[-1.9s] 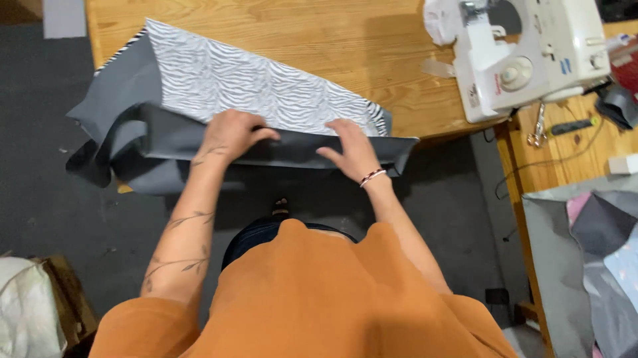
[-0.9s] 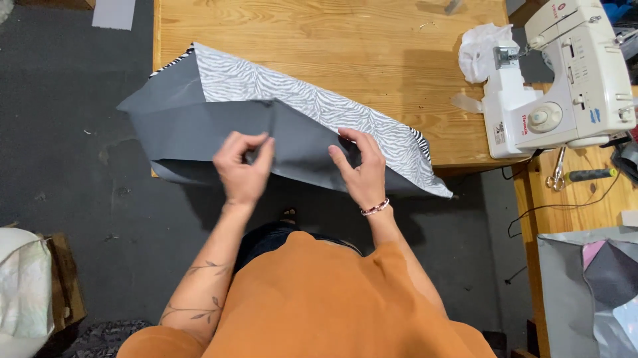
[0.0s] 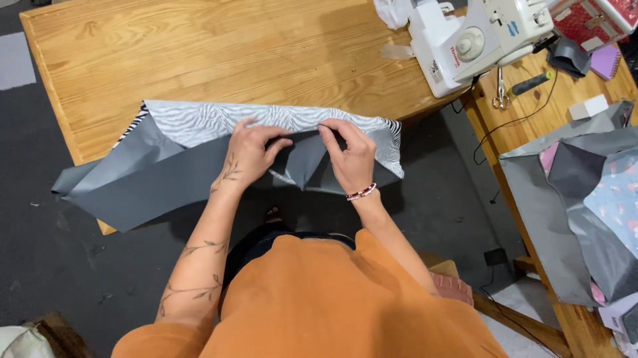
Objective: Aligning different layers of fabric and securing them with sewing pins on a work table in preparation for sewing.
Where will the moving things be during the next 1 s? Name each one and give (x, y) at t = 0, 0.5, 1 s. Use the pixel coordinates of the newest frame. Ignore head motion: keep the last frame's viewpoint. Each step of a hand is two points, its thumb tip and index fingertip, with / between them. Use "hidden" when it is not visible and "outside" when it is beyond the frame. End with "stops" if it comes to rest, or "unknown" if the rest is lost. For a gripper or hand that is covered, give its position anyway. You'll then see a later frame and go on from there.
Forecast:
gray and zebra-print layered fabric: (234, 154) (231, 153) (222, 148)
right hand: (322, 125)/(320, 123) (400, 112)/(393, 108) (327, 138)/(331, 130)

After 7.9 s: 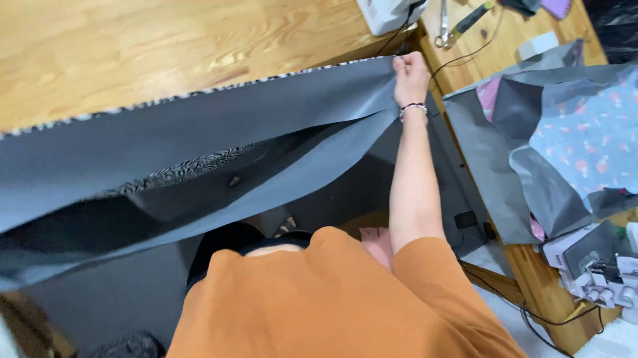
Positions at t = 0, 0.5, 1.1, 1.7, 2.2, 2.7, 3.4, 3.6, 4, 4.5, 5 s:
gray and zebra-print layered fabric: (189, 169) (135, 128) (136, 107) (151, 93) (152, 80) (155, 70) (152, 40) (151, 46) (145, 46) (143, 53) (147, 45)
right hand: (399, 59)/(401, 66) (349, 9)/(354, 21) (327, 3)/(331, 8) (309, 23)/(312, 24) (303, 11)/(308, 11) (299, 8)/(306, 8) (303, 14)/(310, 13) (304, 7)/(310, 5) (302, 9)/(309, 8) (306, 16)/(312, 13) (304, 10)/(307, 8)

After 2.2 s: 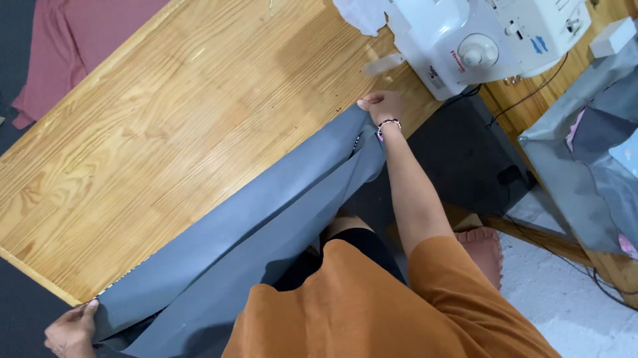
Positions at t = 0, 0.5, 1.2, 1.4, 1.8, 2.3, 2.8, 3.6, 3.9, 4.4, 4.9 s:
gray and zebra-print layered fabric: (239, 237) (245, 235) (244, 226) (241, 227) (238, 231) (236, 235) (237, 226) (227, 232) (236, 231) (245, 223) (250, 223)
sewing pin: hidden hidden hidden hidden hidden hidden hidden hidden (301, 61) (357, 103) (355, 103)
left hand: (93, 299)/(84, 310) (95, 298)/(67, 309) (348, 137)/(330, 110) (332, 124)/(331, 117) (323, 130)/(324, 124) (346, 137)/(355, 119) (347, 128)/(352, 110) (347, 131)/(341, 119) (349, 135)/(351, 116) (349, 130)/(348, 113) (351, 128)/(353, 109)
right hand: (357, 103)/(363, 102) (352, 101)/(359, 98) (354, 102)/(359, 94) (358, 99)/(362, 91) (355, 101)/(360, 94) (358, 103)/(363, 96) (353, 95)/(355, 90) (266, 21)/(273, 17) (304, 67)/(305, 62) (362, 102)/(360, 100) (362, 103)/(359, 104)

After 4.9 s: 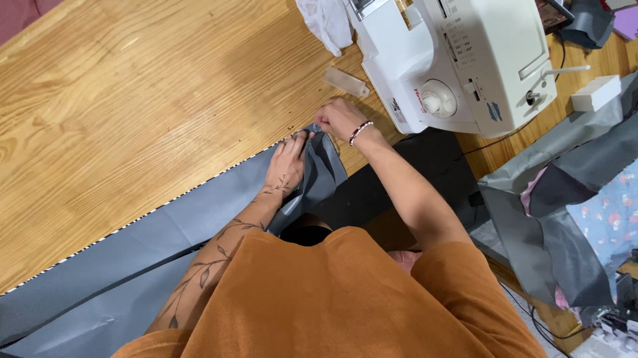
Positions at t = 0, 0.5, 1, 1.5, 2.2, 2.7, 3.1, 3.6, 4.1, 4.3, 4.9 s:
gray and zebra-print layered fabric: (174, 244) (178, 240) (178, 239) (181, 239) (175, 249) (164, 254) (155, 259) (153, 260) (160, 261) (159, 260) (155, 264)
left hand: (304, 154)/(308, 134) (302, 151)/(308, 137) (301, 153)/(307, 139) (303, 156)/(310, 140) (272, 171)/(269, 158) (245, 170)/(241, 165) (241, 167)/(241, 168) (235, 166)/(233, 167) (243, 169)/(234, 167) stops
right hand: (322, 127)/(320, 127) (320, 125)/(319, 125) (315, 126)/(315, 128) (313, 132)/(308, 123) (312, 135)/(314, 125) (315, 131)/(314, 125) (253, 47)/(254, 42) outside (243, 151)/(238, 146) (253, 160)/(252, 159) (249, 164)/(248, 162)

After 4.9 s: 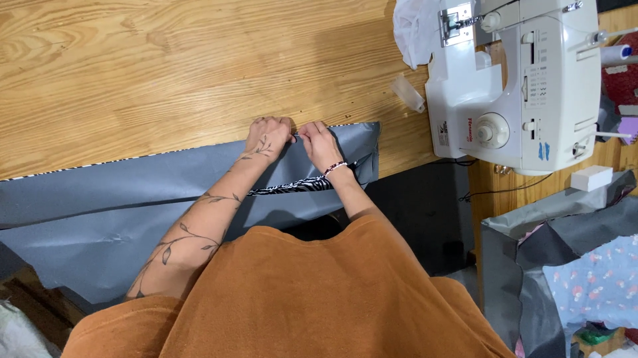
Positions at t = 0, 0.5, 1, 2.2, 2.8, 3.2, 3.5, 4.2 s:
gray and zebra-print layered fabric: (179, 199) (177, 200) (183, 198) (184, 203) (194, 196) (194, 194) (188, 198) (190, 200)
left hand: (289, 137)/(283, 135) (284, 137)/(290, 135) (284, 140)/(290, 136) (203, 154)/(203, 151) (203, 154)/(203, 153) (205, 151)/(204, 147) (200, 155)/(202, 150) (200, 156)/(202, 148)
right hand: (301, 136)/(301, 133) (297, 135)/(298, 135) (296, 140)/(302, 125) (323, 53)/(319, 56) outside (265, 83)/(267, 79) (217, 156)/(215, 153) (219, 158)/(218, 155)

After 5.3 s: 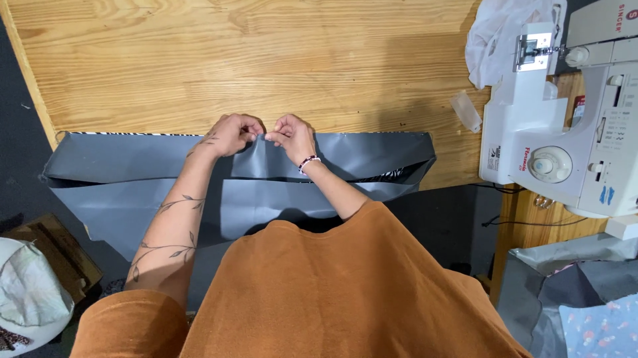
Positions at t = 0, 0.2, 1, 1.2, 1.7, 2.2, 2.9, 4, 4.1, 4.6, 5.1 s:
gray and zebra-print layered fabric: (239, 179) (242, 179) (270, 175) (294, 171) (292, 172) (283, 178) (276, 176) (275, 177) (273, 175) (278, 175) (285, 174)
sewing pin: hidden hidden hidden hidden hidden (244, 145) (228, 126) hidden hidden hidden hidden
left hand: (257, 139)/(261, 135) (259, 141)/(263, 139) (273, 126)/(286, 124) (298, 119)/(309, 118) (228, 141)/(227, 129) (215, 133)/(215, 126) (211, 131)/(213, 127) (149, 148)/(146, 133) (135, 145)/(129, 133) (122, 134)/(118, 128) (127, 127)/(112, 128)
right hand: (268, 136)/(276, 129) (265, 140)/(287, 131) outside outside (406, 36)/(399, 36) (247, 148)/(247, 145) (233, 133)/(233, 130) (225, 139)/(229, 128) (230, 142)/(233, 131) (235, 145)/(238, 137) (377, 38)/(383, 36)

